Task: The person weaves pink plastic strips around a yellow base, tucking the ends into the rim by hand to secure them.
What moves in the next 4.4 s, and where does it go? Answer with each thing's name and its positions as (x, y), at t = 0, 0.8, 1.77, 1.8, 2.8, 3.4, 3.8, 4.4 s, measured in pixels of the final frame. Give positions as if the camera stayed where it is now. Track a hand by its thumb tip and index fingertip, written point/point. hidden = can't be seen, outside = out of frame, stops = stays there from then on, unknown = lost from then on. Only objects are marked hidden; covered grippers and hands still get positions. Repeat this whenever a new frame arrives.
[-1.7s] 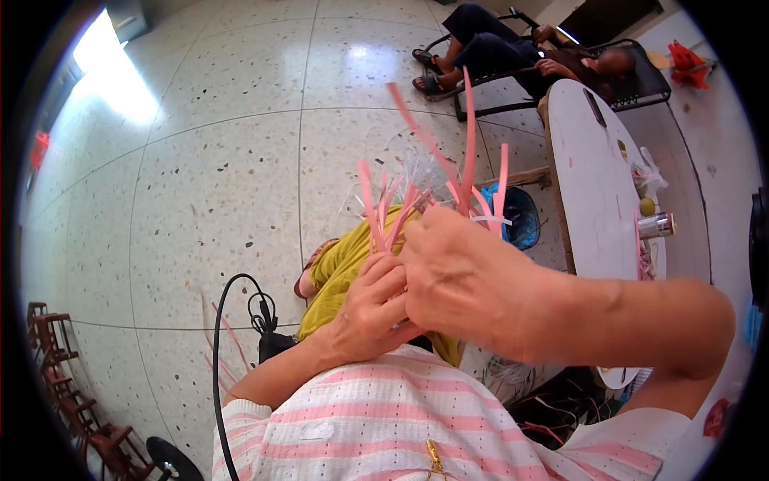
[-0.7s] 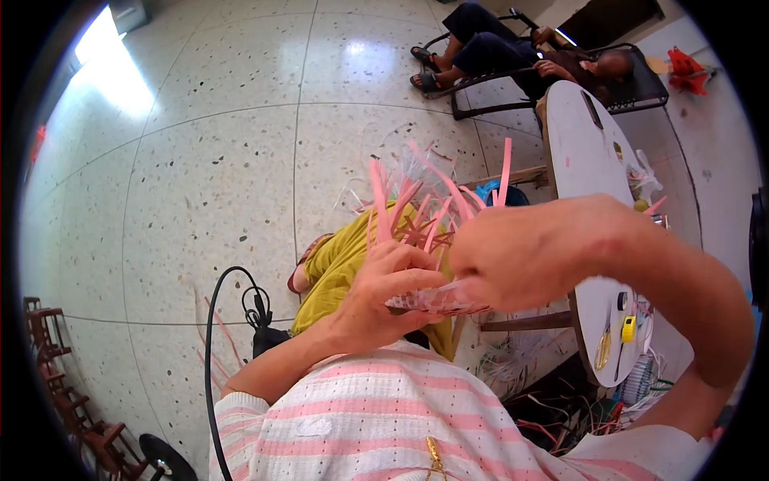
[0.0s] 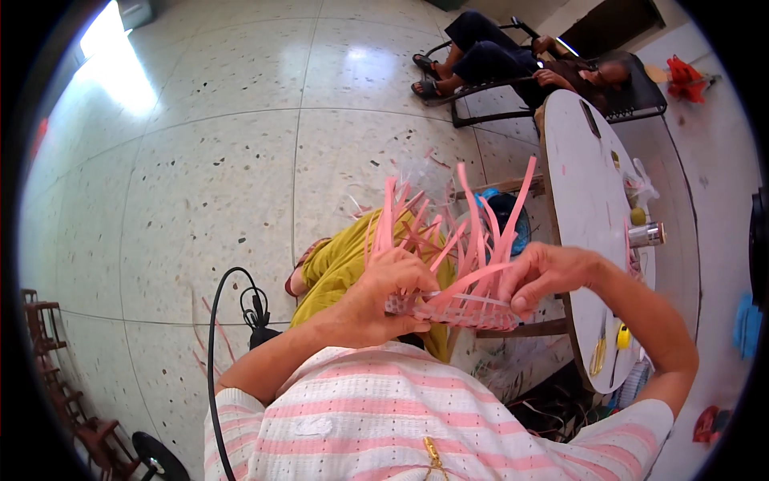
left hand: (426, 331)/(437, 298) (420, 318)/(440, 292) (429, 326)/(445, 297) (429, 327)/(445, 298) (430, 318)/(448, 285) (420, 304)/(440, 283) (437, 313)/(452, 284) (444, 321)/(456, 298)
right hand: (512, 310)/(499, 310) (500, 333)/(487, 329) (477, 297)/(452, 284) (477, 295)/(457, 283) (495, 282)/(496, 284) (516, 308)/(499, 281) (479, 300)/(466, 293) (484, 311)/(471, 303)

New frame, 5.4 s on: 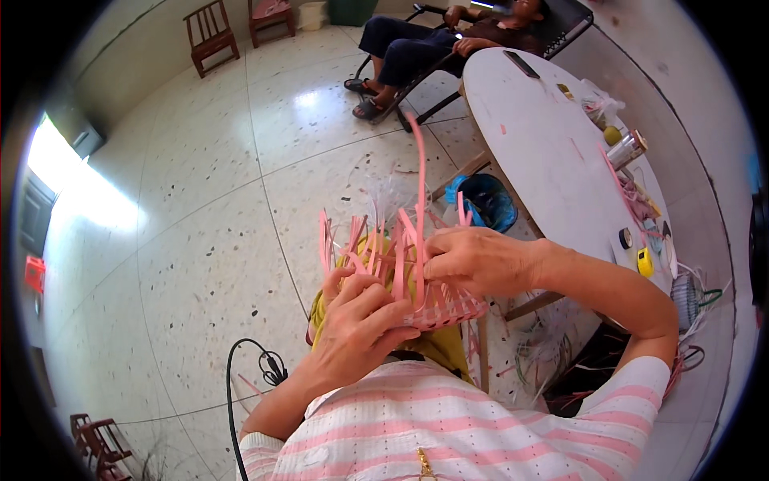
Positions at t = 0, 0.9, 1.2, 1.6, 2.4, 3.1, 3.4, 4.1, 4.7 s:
left hand: (414, 333)/(411, 310) (410, 324)/(405, 303) (413, 324)/(408, 301) (411, 326)/(408, 299) (404, 324)/(402, 301) (395, 326)/(388, 296) (419, 325)/(413, 292) (431, 330)/(438, 302) (432, 329)/(436, 307)
right hand: (443, 283)/(436, 278) (421, 290)/(427, 272) (462, 290)/(465, 287) (453, 282)/(458, 291) (455, 316)/(453, 294) (437, 317)/(440, 295) (438, 322)/(438, 297) (460, 330)/(457, 304) (462, 326)/(463, 303)

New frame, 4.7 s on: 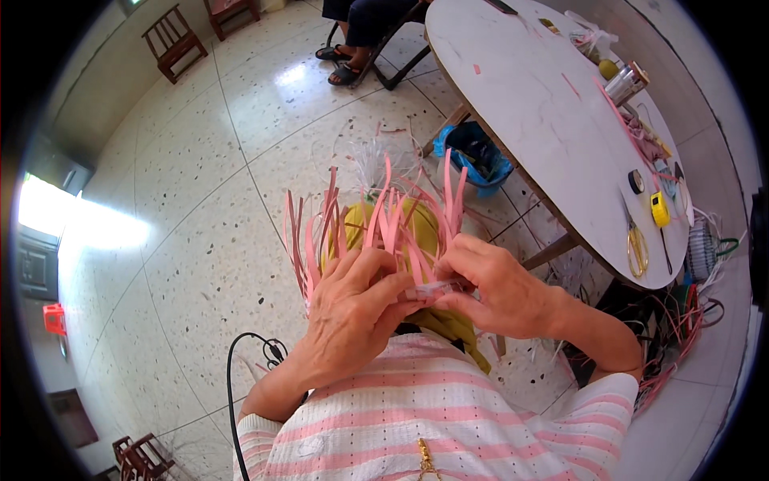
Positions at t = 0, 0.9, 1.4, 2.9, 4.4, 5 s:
left hand: (410, 309)/(410, 285) (419, 316)/(414, 293) (422, 322)/(419, 300) (421, 330)/(421, 298) (423, 325)/(427, 298) (403, 306)/(399, 276)
right hand: (446, 301)/(443, 276) (453, 297)/(448, 290) (451, 281)/(422, 270) (458, 298)/(440, 294) (489, 304)/(494, 322) (439, 314)/(438, 309)

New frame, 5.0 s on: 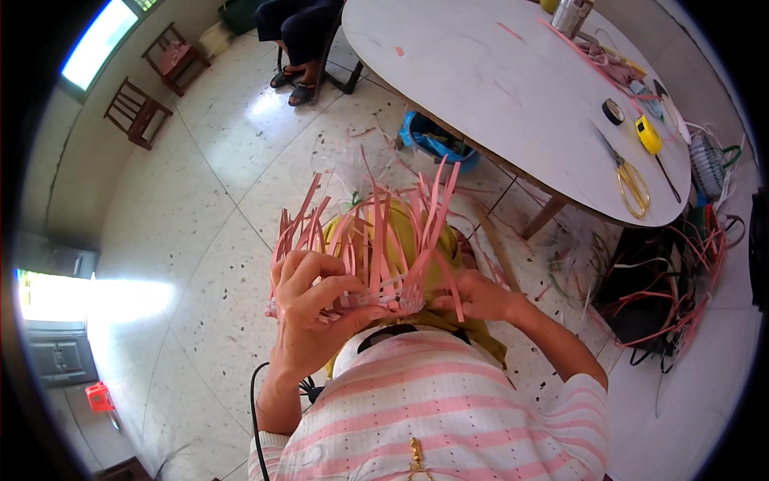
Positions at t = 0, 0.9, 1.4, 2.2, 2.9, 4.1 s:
left hand: (379, 315)/(362, 289) (382, 311)/(364, 281) (378, 313)/(359, 286) (389, 317)/(375, 297) (411, 313)/(400, 286) (400, 296)/(397, 289)
right hand: (433, 309)/(434, 303) (432, 270)/(430, 251) (420, 303)/(422, 275) (403, 309)/(403, 291) (407, 272)/(409, 274) (410, 282)/(408, 267)

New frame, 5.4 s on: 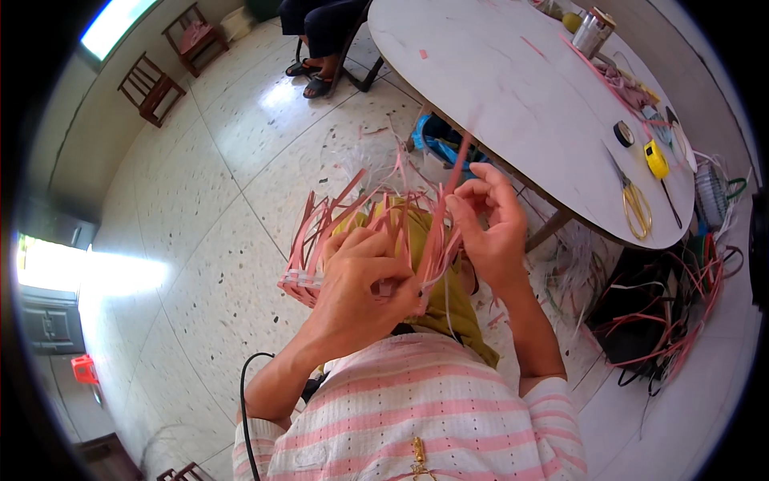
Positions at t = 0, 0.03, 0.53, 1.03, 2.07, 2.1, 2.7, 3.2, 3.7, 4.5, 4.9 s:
left hand: (412, 285)/(407, 282) (410, 283)/(405, 280) (412, 308)/(413, 264) (406, 314)/(410, 291) (413, 279)/(416, 268) (414, 278)/(417, 267) (419, 282)/(424, 274) (433, 306)/(433, 266) (420, 317)/(424, 283) (372, 309)/(371, 277) (373, 307)/(366, 275)
right hand: (458, 205)/(463, 188) (462, 206)/(466, 190) (443, 290)/(442, 277) (436, 263)/(429, 267) (426, 272)/(429, 255) (427, 270)/(429, 254) (461, 223)/(465, 208) (472, 236)/(474, 225) (434, 307)/(430, 287) (433, 310)/(430, 289) (423, 310)/(420, 287)

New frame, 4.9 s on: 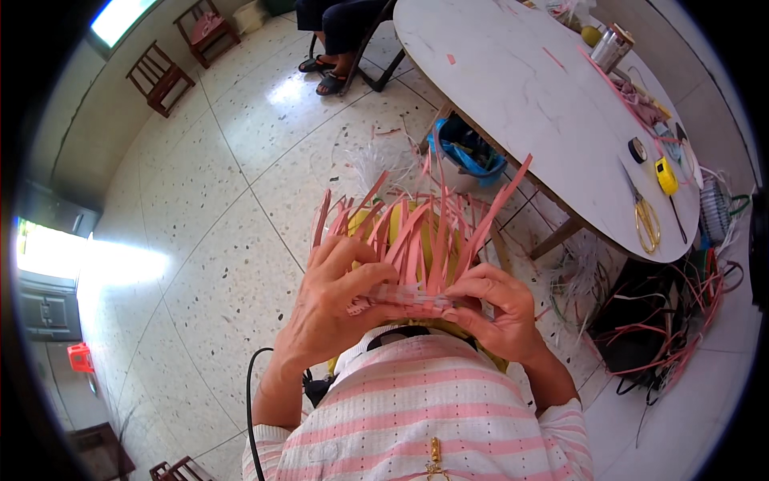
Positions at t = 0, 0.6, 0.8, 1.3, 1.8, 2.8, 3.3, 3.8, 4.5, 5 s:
left hand: (397, 312)/(395, 280) (418, 327)/(418, 305) (421, 328)/(420, 304) (421, 329)/(421, 306) (406, 317)/(405, 293) (422, 317)/(415, 290) (428, 315)/(426, 293) (436, 322)/(432, 298) (440, 322)/(433, 299) (403, 321)/(400, 285)
right hand: (448, 315)/(446, 293) (465, 305)/(454, 287) (465, 309)/(454, 295) (476, 297)/(467, 282) (474, 304)/(471, 310) (451, 316)/(456, 284) (444, 322)/(454, 294) (455, 314)/(457, 291) (465, 283)/(460, 291) (459, 292)/(461, 295)

